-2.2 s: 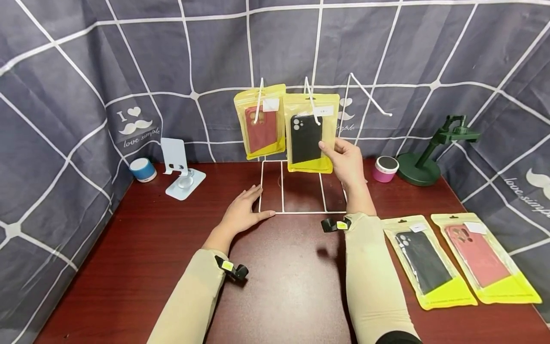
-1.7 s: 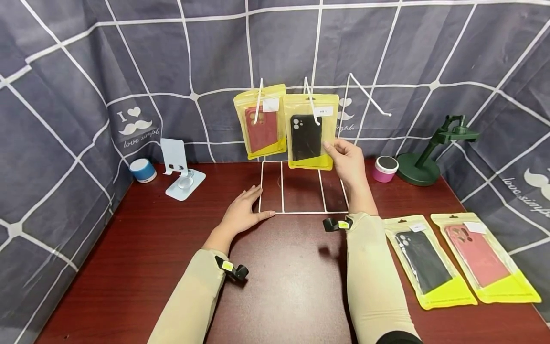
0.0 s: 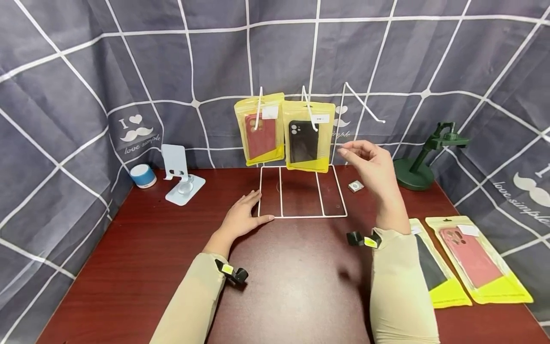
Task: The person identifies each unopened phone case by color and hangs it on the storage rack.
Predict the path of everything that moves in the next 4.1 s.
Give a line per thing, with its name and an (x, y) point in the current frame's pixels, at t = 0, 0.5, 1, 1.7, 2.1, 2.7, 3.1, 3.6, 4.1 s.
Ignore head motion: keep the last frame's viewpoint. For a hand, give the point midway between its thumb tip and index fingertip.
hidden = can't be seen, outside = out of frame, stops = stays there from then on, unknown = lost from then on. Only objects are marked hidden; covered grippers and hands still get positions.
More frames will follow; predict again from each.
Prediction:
black phone case in yellow pouch: (429, 264) (429, 264) (396, 261) (371, 242) (370, 241) (370, 233) (371, 230) (369, 234) (347, 200)
right hand: (344, 150) (392, 205) (388, 228) (381, 214) (383, 215) (390, 201) (393, 201) (391, 201) (371, 170)

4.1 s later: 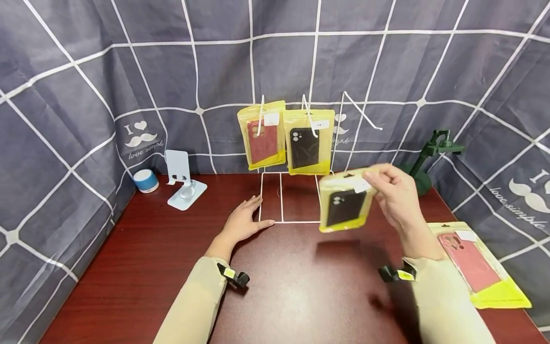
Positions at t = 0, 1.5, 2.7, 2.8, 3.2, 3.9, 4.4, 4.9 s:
black phone case in yellow pouch: (346, 202) (310, 166) (310, 149) stops
right hand: (369, 174) (331, 137) (319, 159) (319, 157) (319, 157) (322, 163) (331, 159) (342, 151)

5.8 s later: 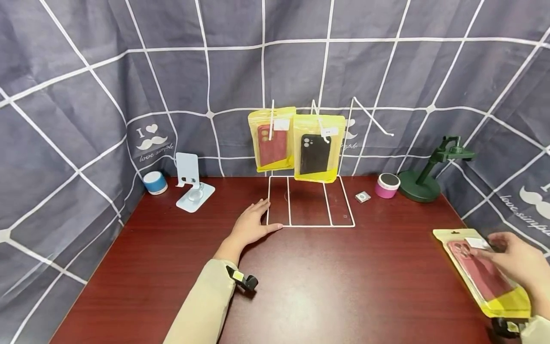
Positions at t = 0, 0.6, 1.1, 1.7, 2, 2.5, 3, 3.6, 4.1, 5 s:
pink phone case in yellow pouch: (481, 271) (441, 251) (430, 237) (423, 228) (421, 228) (415, 231) (324, 230) (289, 172) (287, 172) (274, 162)
right hand: (483, 244) (447, 235) (440, 221) (437, 214) (434, 213) (425, 213) (337, 212) (303, 156) (299, 156) (276, 174)

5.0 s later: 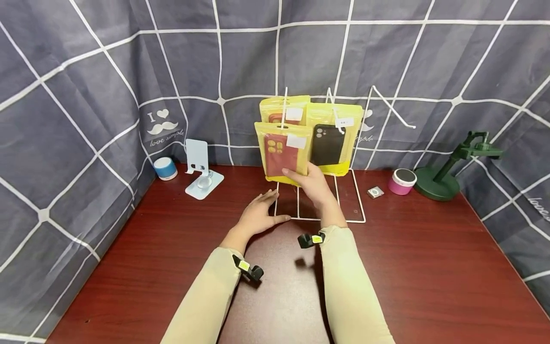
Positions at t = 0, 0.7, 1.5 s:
pink phone case in yellow pouch: (284, 153) (285, 142) (286, 139)

